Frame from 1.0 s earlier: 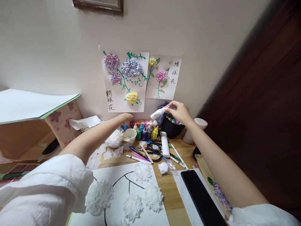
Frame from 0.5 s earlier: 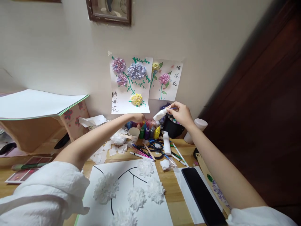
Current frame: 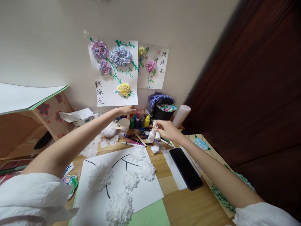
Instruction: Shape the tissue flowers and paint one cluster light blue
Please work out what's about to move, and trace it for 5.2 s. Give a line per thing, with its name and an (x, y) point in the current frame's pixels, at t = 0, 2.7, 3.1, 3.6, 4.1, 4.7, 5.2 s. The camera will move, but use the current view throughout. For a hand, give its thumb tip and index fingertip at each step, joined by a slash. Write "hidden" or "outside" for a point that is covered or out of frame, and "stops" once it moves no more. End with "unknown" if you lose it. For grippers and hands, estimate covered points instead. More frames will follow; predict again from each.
small white paint bottle: (152, 135) (151, 146) (133, 149) (116, 147) (116, 148) (113, 150) (115, 152)
left hand: (137, 110)/(136, 112) (144, 126)/(146, 127) (123, 149)/(128, 145) (116, 147)/(121, 146) (113, 144)/(119, 136) (114, 148)/(120, 141) (116, 148)/(121, 140)
right hand: (155, 129)/(155, 130) (149, 152)/(153, 146) (130, 153)/(131, 148) (112, 156)/(112, 152) (109, 156)/(111, 150) (107, 165)/(109, 148) (109, 162)/(111, 151)

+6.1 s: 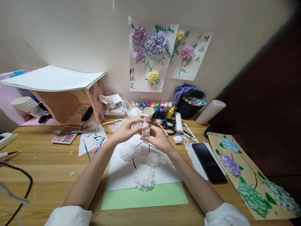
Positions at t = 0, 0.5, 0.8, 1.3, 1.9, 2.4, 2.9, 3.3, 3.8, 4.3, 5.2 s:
small white paint bottle: (146, 130) (145, 131) (145, 130) (146, 135) (97, 136) (90, 137) (92, 138) (94, 139) (95, 140) (95, 141) (107, 131)
left hand: (147, 127)/(151, 123) (147, 128)/(150, 115) (147, 127)/(150, 115) (147, 131)/(152, 121) (86, 141)/(93, 132) (93, 142)/(90, 144) (98, 142)/(101, 138) (99, 143)/(101, 138) (99, 143)/(101, 141) (98, 144)/(100, 144) (87, 135)/(93, 131)
right hand: (141, 138)/(141, 130) (140, 139)/(139, 132) (140, 137)/(139, 132) (141, 140)/(140, 135) (97, 143)/(106, 139) (88, 147)/(97, 140) (91, 145)/(90, 142) (95, 144)/(90, 142) (93, 144)/(92, 142) (91, 145)/(92, 143) (105, 128)/(107, 128)

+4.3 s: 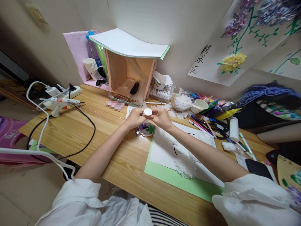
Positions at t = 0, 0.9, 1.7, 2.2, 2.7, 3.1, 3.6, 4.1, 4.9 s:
small white paint bottle: (148, 113) (161, 107) (222, 101) (248, 89) (225, 96) hidden hidden hidden hidden
left hand: (151, 117)/(150, 118) (143, 105)/(146, 104) (234, 108)/(223, 106) (245, 99)/(233, 98) (230, 98)/(226, 99) (226, 97)/(225, 100) (214, 112)/(219, 113) (148, 118)/(152, 116) (138, 121)/(135, 124)
right hand: (145, 116)/(144, 114) (161, 104)/(160, 105) (213, 112)/(212, 107) (243, 91)/(243, 88) (220, 95)/(217, 96) (220, 94)/(217, 96) outside/(293, 84) (265, 149)/(251, 125) (193, 120)/(191, 121)

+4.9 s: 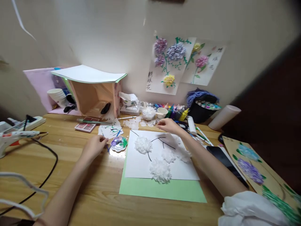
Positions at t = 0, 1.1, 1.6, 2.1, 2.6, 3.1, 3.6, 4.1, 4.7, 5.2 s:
flower-shaped paint palette: (119, 144) (119, 144) (119, 144) (119, 145) (120, 146) (134, 137) (137, 145) stops
thin blue paintbrush: (106, 144) (104, 150) (119, 150) (165, 122) (168, 120) (170, 119) (152, 131) stops
left hand: (109, 139)/(107, 143) (103, 140)/(103, 143) (118, 138)/(117, 145) (116, 147)/(109, 156) (113, 146)/(110, 150) (126, 139)/(123, 140) (128, 146)/(126, 146) stops
right hand: (157, 126)/(157, 128) (113, 131)/(112, 132) (122, 137)/(124, 140) (152, 126)/(151, 125) (155, 125)/(154, 123) (160, 120)/(159, 122) (146, 131)/(145, 135) (146, 132)/(145, 136) stops

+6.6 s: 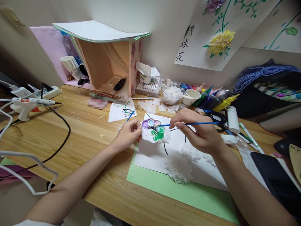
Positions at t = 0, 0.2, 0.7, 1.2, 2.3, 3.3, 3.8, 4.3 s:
thin blue paintbrush: (187, 124) (186, 121) (184, 121) (183, 120) (181, 121) (185, 116) (181, 120) (181, 119)
right hand: (175, 124)/(172, 129) (176, 121)/(171, 125) (174, 122)/(170, 127) (172, 121)/(169, 126) (172, 121)/(169, 126) (177, 115)/(172, 123) (173, 120)/(170, 125) (172, 120)/(169, 125)

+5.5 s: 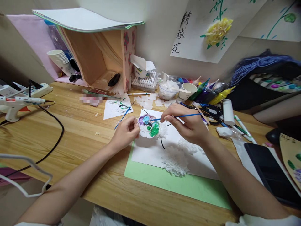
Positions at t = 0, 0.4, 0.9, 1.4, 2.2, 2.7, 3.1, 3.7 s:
thin blue paintbrush: (174, 117) (176, 116) (177, 115) (176, 114) (176, 110) (176, 109) (176, 110) (177, 107)
right hand: (166, 116)/(163, 121) (166, 117)/(162, 121) (167, 117)/(163, 122) (168, 114)/(164, 119) (166, 111)/(164, 116) (168, 110)/(164, 118) (170, 111)/(165, 113) (172, 107)/(168, 108)

